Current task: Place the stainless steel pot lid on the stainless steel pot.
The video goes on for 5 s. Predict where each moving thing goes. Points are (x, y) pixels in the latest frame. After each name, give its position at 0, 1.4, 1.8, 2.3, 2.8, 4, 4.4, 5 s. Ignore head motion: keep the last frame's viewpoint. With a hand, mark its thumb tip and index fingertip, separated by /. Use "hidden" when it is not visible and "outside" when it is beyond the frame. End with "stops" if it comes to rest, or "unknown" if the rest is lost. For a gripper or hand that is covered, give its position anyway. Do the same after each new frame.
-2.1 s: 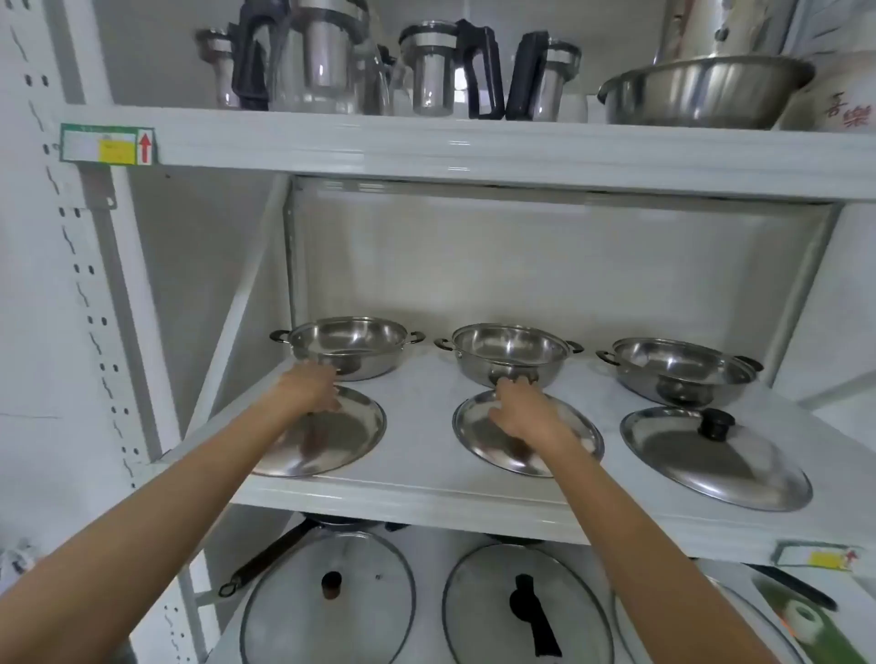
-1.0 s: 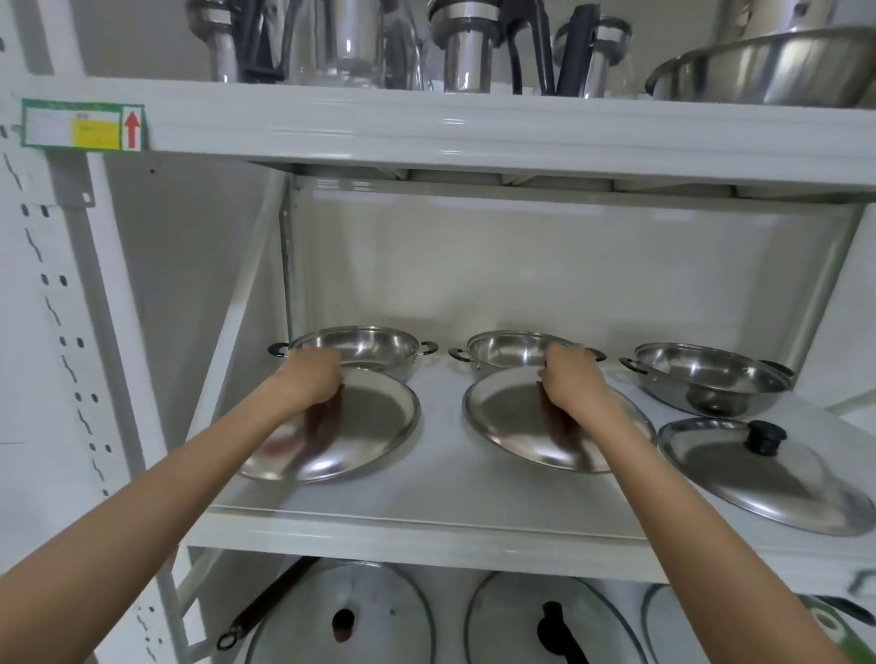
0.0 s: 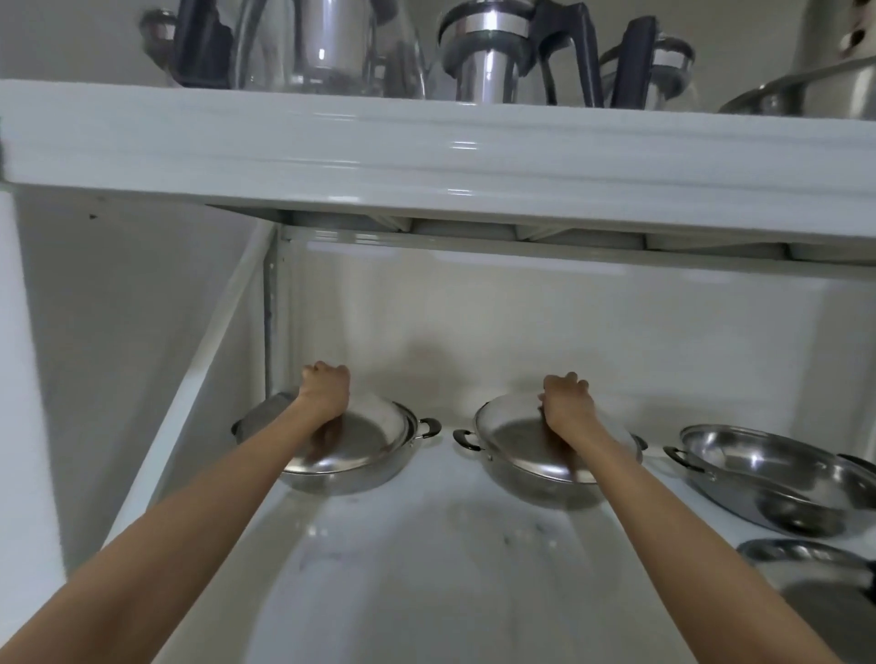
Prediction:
stainless steel lid with black knob: (333, 433) (342, 429) (341, 424) (333, 415) stops
stainless steel lid with black knob: (819, 596) (819, 596) (819, 596) (819, 596) (819, 596) outside (822, 486) (770, 466)
left hand: (340, 384)/(332, 374) (348, 391)/(344, 379) (360, 385)/(362, 373) (510, 437)/(508, 427) (875, 580)/(858, 573) outside (859, 437)/(837, 424) (792, 429)/(777, 422)
right hand: (553, 395)/(555, 389) (553, 403)/(552, 395) (557, 399)/(556, 388) (652, 453)/(639, 446) outside outside (867, 444)/(849, 433) (809, 430)/(793, 424)

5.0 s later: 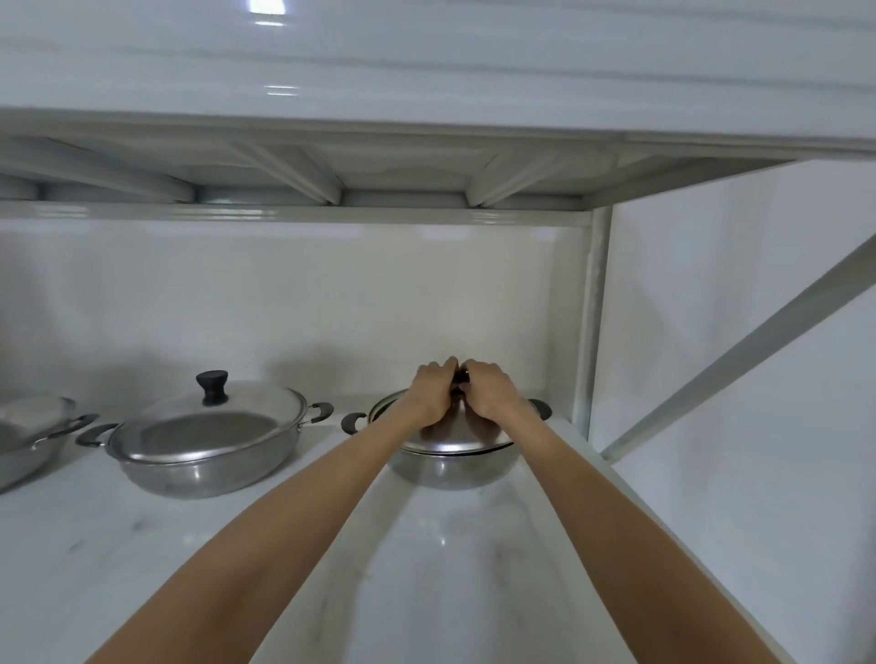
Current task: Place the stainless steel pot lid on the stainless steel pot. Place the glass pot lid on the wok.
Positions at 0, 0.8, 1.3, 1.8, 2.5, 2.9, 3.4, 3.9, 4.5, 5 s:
left hand: (450, 381)/(448, 375) (443, 380)/(444, 375) (441, 390)/(437, 375) (400, 469)/(403, 445) outside outside outside outside outside outside
right hand: (468, 379)/(467, 375) (462, 384)/(459, 374) (464, 392)/(464, 379) (491, 464)/(486, 468) outside outside outside outside outside outside

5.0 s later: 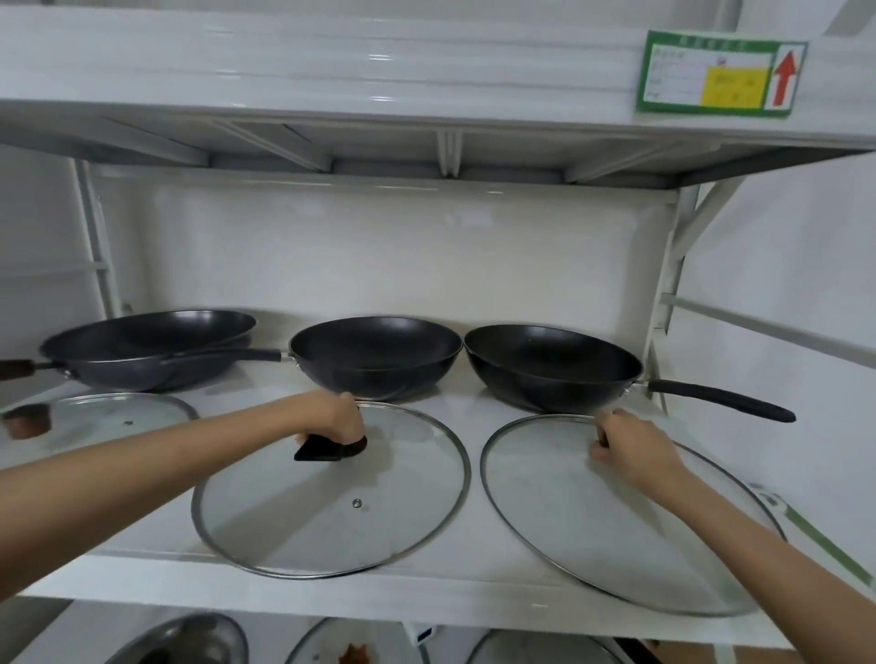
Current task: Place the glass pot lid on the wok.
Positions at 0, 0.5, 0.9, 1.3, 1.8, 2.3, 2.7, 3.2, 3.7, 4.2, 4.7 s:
glass lid with black stand handle: (333, 486) (287, 492) (304, 402) (351, 362) (367, 341) (378, 345) stops
glass lid with dark brown knob: (630, 509) (639, 508) (630, 414) (604, 358) (564, 342) (560, 347) (558, 350) (558, 352) (556, 349) (564, 345) (564, 345)
left hand: (343, 436)/(333, 426) (319, 433)/(301, 436) (332, 347)/(301, 343) (361, 321)/(345, 315) (372, 304)/(369, 300) (376, 312)/(373, 306) (378, 312)/(374, 306) (378, 313)/(374, 305) (383, 307)/(375, 310) (380, 301)/(370, 308) (291, 321)/(280, 332)
right hand: (599, 440)/(608, 439) (611, 436)/(626, 437) (600, 352)/(612, 348) (570, 313)/(579, 307) (536, 311)/(546, 304) (537, 317)/(546, 312) (536, 323)/(545, 320) (538, 324)/(546, 321) (538, 319)/(547, 318) (528, 307)/(529, 307) (407, 323)/(411, 329)

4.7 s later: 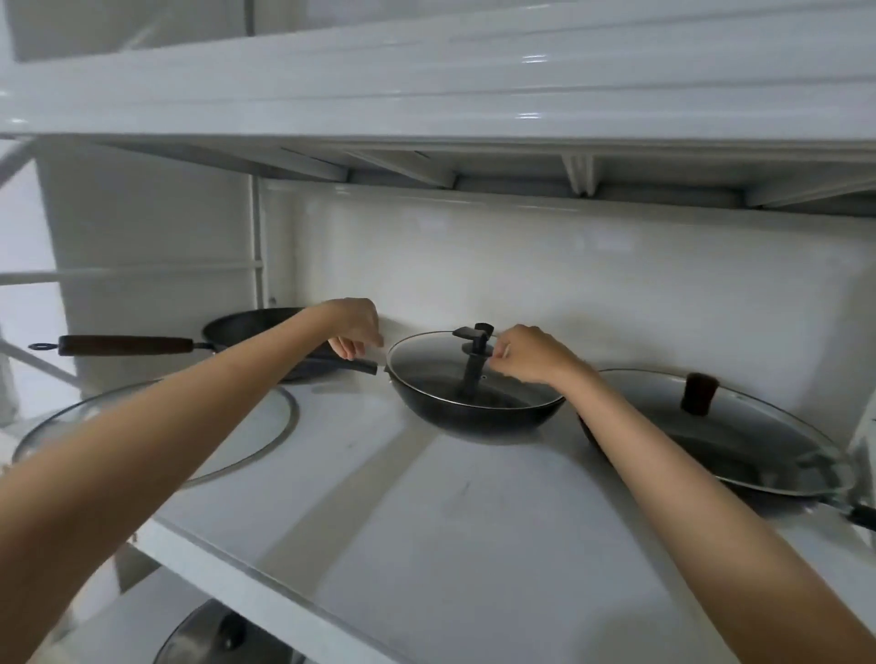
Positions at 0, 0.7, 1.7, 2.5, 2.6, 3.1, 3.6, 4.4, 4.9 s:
glass lid with brown wooden knob: (164, 433) (164, 433) (134, 455) (166, 358) (198, 345) (257, 328) (272, 332) (280, 332) (286, 331)
left hand: (379, 343)/(369, 351) (145, 384)/(141, 371) (136, 412)/(143, 404) (155, 303)/(177, 293) (185, 301)/(203, 287) (255, 300)/(261, 287) (271, 306)/(274, 296) (282, 307)/(286, 292) (270, 310)/(279, 295)
right hand: (498, 363)/(503, 369) (183, 372)/(192, 377) (136, 410)/(149, 403) (166, 305)/(172, 310) (194, 306)/(200, 310) (254, 300)/(271, 305) (272, 306)/(277, 308) (281, 305)/(288, 307) (286, 302)/(296, 305)

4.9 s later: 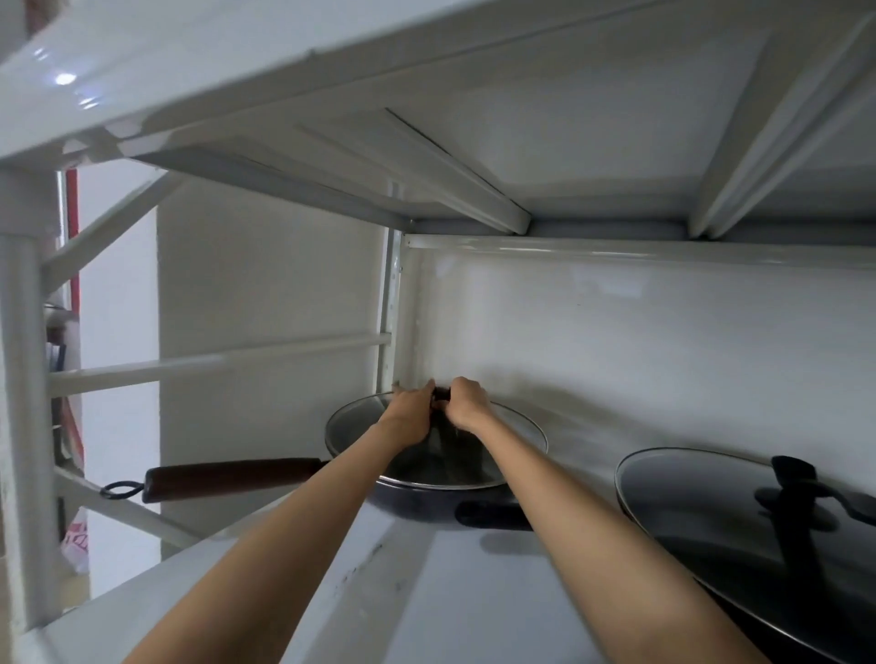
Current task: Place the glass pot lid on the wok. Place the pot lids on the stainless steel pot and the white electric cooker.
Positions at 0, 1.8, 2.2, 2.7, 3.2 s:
glass lid with brown wooden knob: (437, 440) (440, 472) stops
left hand: (420, 410)/(426, 387) outside outside outside outside

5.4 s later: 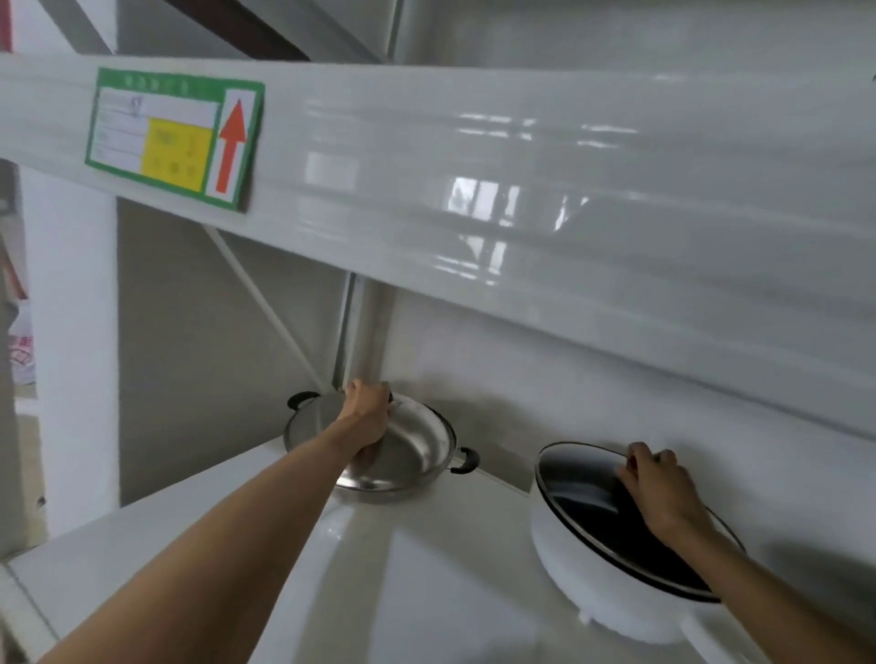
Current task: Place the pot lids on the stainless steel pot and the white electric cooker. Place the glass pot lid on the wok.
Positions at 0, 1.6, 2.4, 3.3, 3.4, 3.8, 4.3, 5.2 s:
left hand: (377, 397)/(377, 388) (392, 414)/(390, 402) (390, 461)/(388, 449) (582, 562)/(568, 555) (674, 636)/(641, 616) outside unknown
right hand: (621, 464)/(632, 467) (628, 472)/(632, 471) (613, 503)/(625, 473) outside outside unknown

